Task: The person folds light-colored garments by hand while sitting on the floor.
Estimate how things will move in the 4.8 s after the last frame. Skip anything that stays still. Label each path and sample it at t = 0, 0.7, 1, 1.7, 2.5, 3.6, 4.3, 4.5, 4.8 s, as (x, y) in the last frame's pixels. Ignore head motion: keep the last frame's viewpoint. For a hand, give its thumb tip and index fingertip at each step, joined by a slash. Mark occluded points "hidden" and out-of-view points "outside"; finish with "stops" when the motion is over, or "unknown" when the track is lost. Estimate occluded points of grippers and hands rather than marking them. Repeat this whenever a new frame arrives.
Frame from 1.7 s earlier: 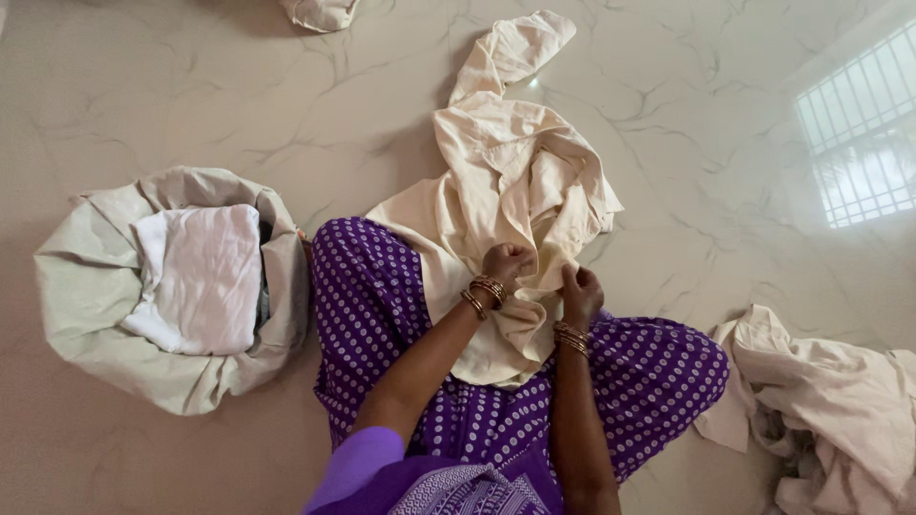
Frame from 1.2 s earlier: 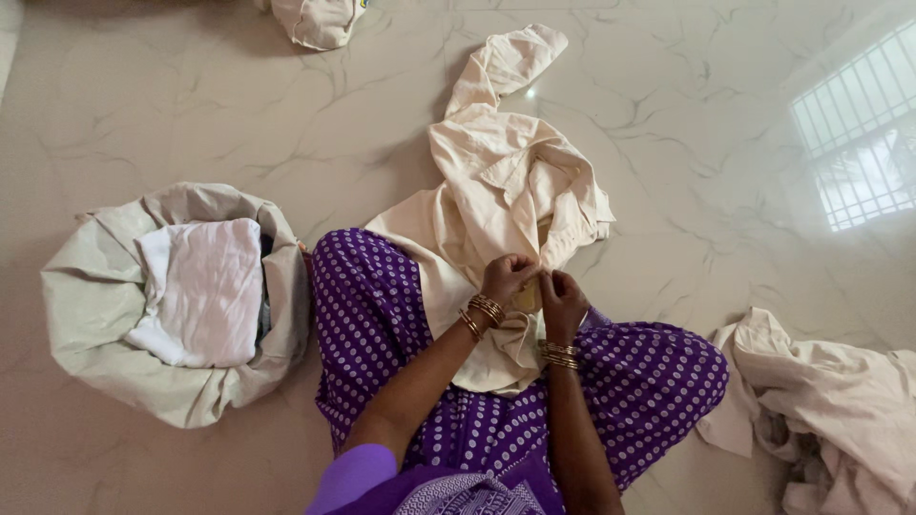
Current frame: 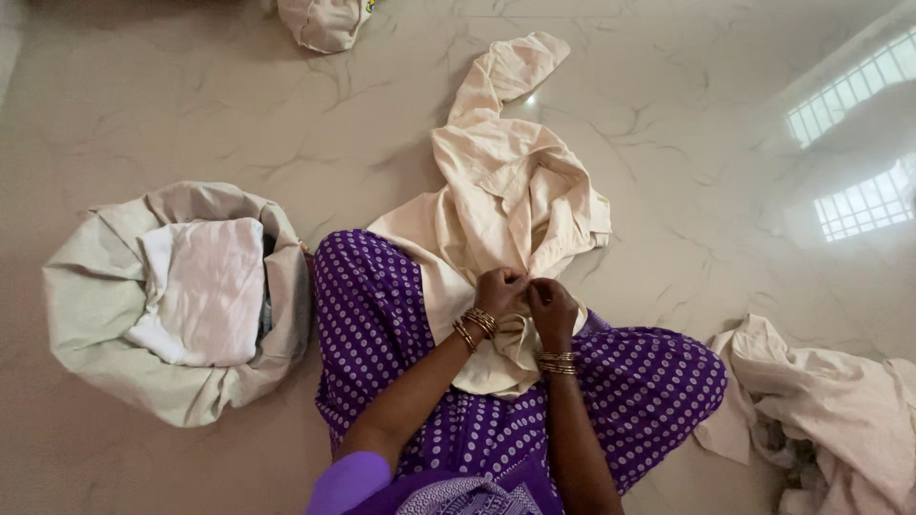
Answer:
cream long-sleeved shirt: (501, 226) (499, 223) (497, 222) (502, 227) (502, 241) (507, 249) (496, 248) (499, 246) (501, 240)
left hand: (530, 277)/(525, 277) (522, 276)/(516, 274) (521, 276)/(516, 271) (534, 318)/(526, 310) (541, 346)/(535, 337) (562, 302)/(550, 311) (564, 276)/(563, 273) (579, 273)/(574, 269) (581, 263)/(572, 261)
right hand: (531, 285)/(537, 281) (526, 282)/(534, 282) (529, 281)/(527, 282) (545, 274)/(546, 283) (557, 233)/(578, 219) (614, 231)/(613, 222) (582, 277)/(585, 268) (576, 279)/(582, 266) (577, 269)/(583, 252)

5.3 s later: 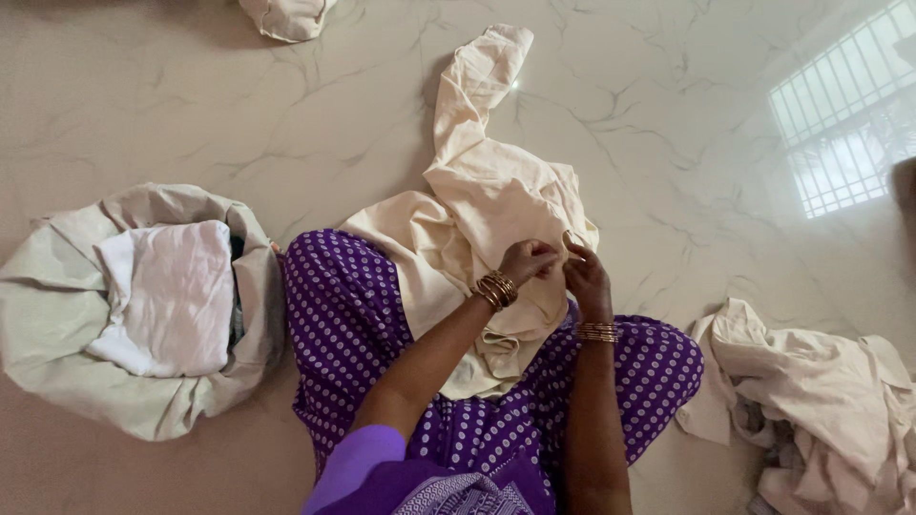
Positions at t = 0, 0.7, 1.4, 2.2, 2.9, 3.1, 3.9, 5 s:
left hand: (555, 256)/(553, 256) (548, 253)/(549, 256) (553, 260)/(547, 262) (549, 256)/(546, 261) (543, 263)/(541, 270) (542, 264)/(540, 269) (525, 269)/(515, 257) (528, 240)/(524, 237)
right hand: (564, 265)/(569, 246) (572, 261)/(564, 256) (563, 262)/(573, 259) (558, 261)/(566, 264) (548, 268)/(565, 257) (543, 268)/(556, 259) (534, 272)/(546, 267) (552, 265)/(566, 254)

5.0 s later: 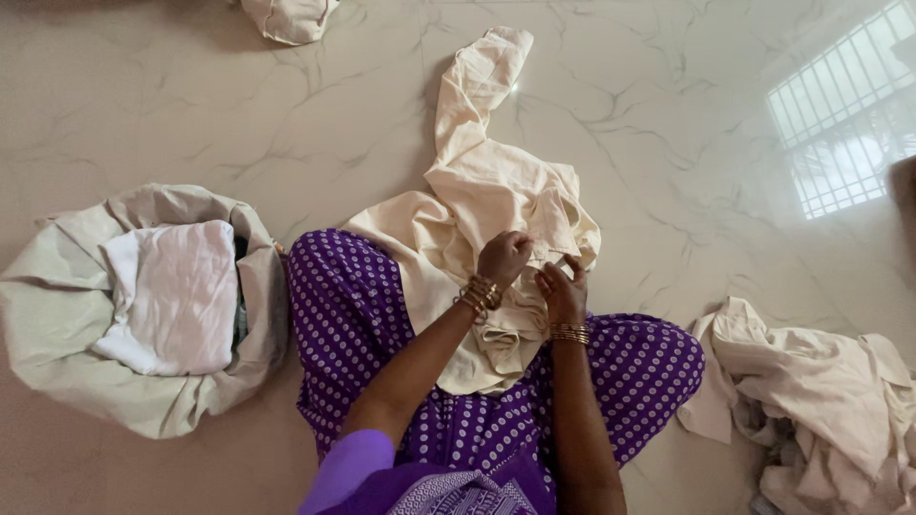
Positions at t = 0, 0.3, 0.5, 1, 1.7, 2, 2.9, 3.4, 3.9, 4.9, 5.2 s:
left hand: (529, 243)/(524, 240) (544, 258)/(537, 254) (544, 253)/(536, 257) (555, 257)/(545, 260) (551, 258)/(542, 258) (551, 258)/(543, 260) (543, 261)/(536, 260) (541, 264)/(534, 260) (534, 258)/(523, 260) stops
right hand: (552, 268)/(567, 257) (552, 268)/(569, 257) (547, 267)/(568, 255) (556, 265)/(582, 258) (562, 261)/(583, 260) (556, 262)/(572, 262) (544, 261)/(562, 256) (539, 266)/(555, 253) (533, 268)/(546, 254) (535, 268)/(560, 249) (535, 268)/(559, 253)

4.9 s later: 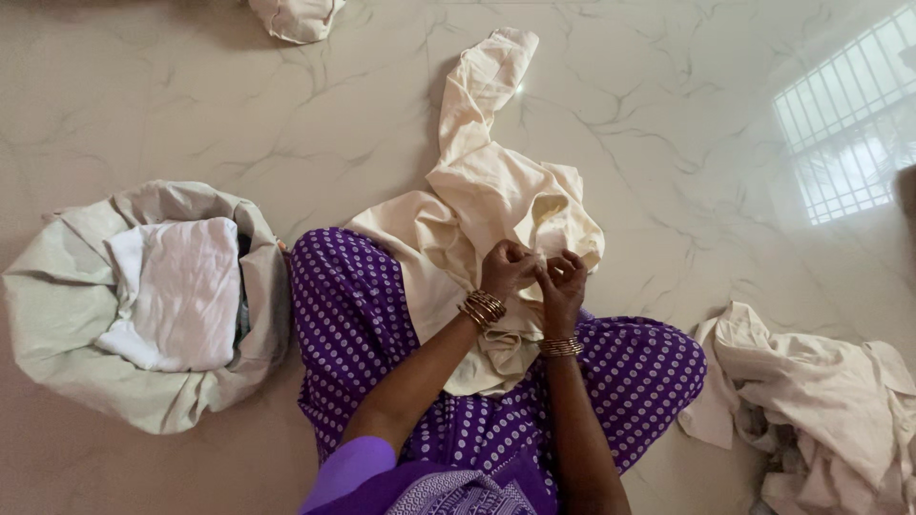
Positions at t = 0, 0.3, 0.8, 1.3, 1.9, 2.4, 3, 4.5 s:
left hand: (534, 256)/(521, 255) (534, 261)/(520, 258) (532, 263)/(512, 260) (531, 261)/(520, 258) (534, 269)/(513, 263) (530, 260)/(514, 257) (527, 263)/(514, 254) (444, 278)/(451, 266)
right hand: (538, 269)/(562, 251) (538, 269)/(562, 254) (553, 272)/(560, 261) (541, 270)/(558, 268) (545, 273)/(549, 265) (540, 269)/(552, 266) (535, 270)/(539, 264) (539, 264)/(553, 246)

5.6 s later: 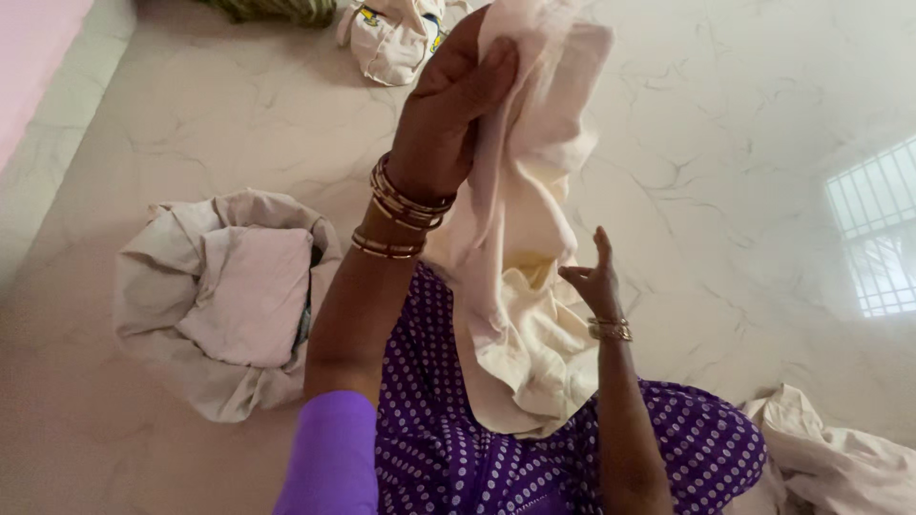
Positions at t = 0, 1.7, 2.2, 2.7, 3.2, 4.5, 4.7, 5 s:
cream long-sleeved shirt: (515, 243) (720, 39) (593, 194) (579, 189) (547, 208) (558, 203) (561, 203) (549, 198)
left hand: (503, 61)/(521, 16) (446, 11)/(444, 6) (469, 241)/(444, 243) (415, 233)/(419, 239) (369, 234)/(358, 236) (458, 263)/(443, 262) (455, 265)/(440, 270) (454, 264)/(436, 266)
right hand: (564, 270)/(595, 237) (910, 275)/(905, 258) (681, 376)/(702, 352) (708, 358)/(723, 352) (800, 264)/(830, 244) (683, 238)/(675, 261) (683, 230)/(682, 242) (699, 230)/(693, 237)

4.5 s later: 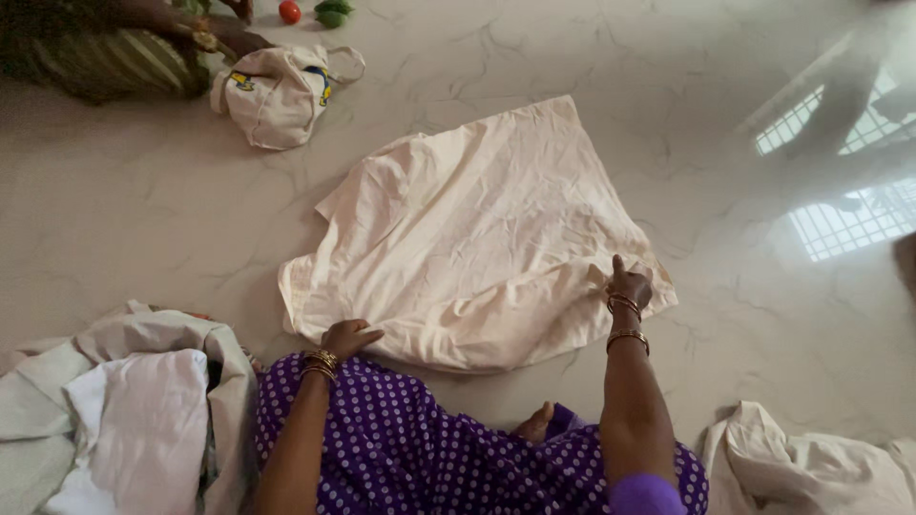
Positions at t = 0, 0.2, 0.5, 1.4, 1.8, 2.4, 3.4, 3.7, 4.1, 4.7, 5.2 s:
cream long-sleeved shirt: (479, 243) (483, 242) (469, 241) (463, 254) (459, 248) (464, 256) (468, 282) (465, 288) (477, 275) (489, 276) (478, 283)
left hand: (385, 333)/(370, 330) (382, 333)/(370, 338) (381, 332)/(365, 334) (370, 362)/(353, 362) (368, 342)/(344, 352) (368, 355)/(352, 333) (335, 350)/(335, 351) (328, 344)/(327, 346) (326, 340)/(327, 340) (329, 340)/(331, 343) (327, 339)/(328, 332)
right hand: (615, 257)/(612, 280) (613, 249)/(615, 261) (628, 251)/(623, 258) (594, 251)/(599, 247) (643, 231)/(682, 208) (622, 325)/(643, 339) (585, 415)/(589, 405) (622, 341)/(620, 341) (639, 280)/(630, 268) (662, 264)/(677, 251) (524, 336)/(533, 319)

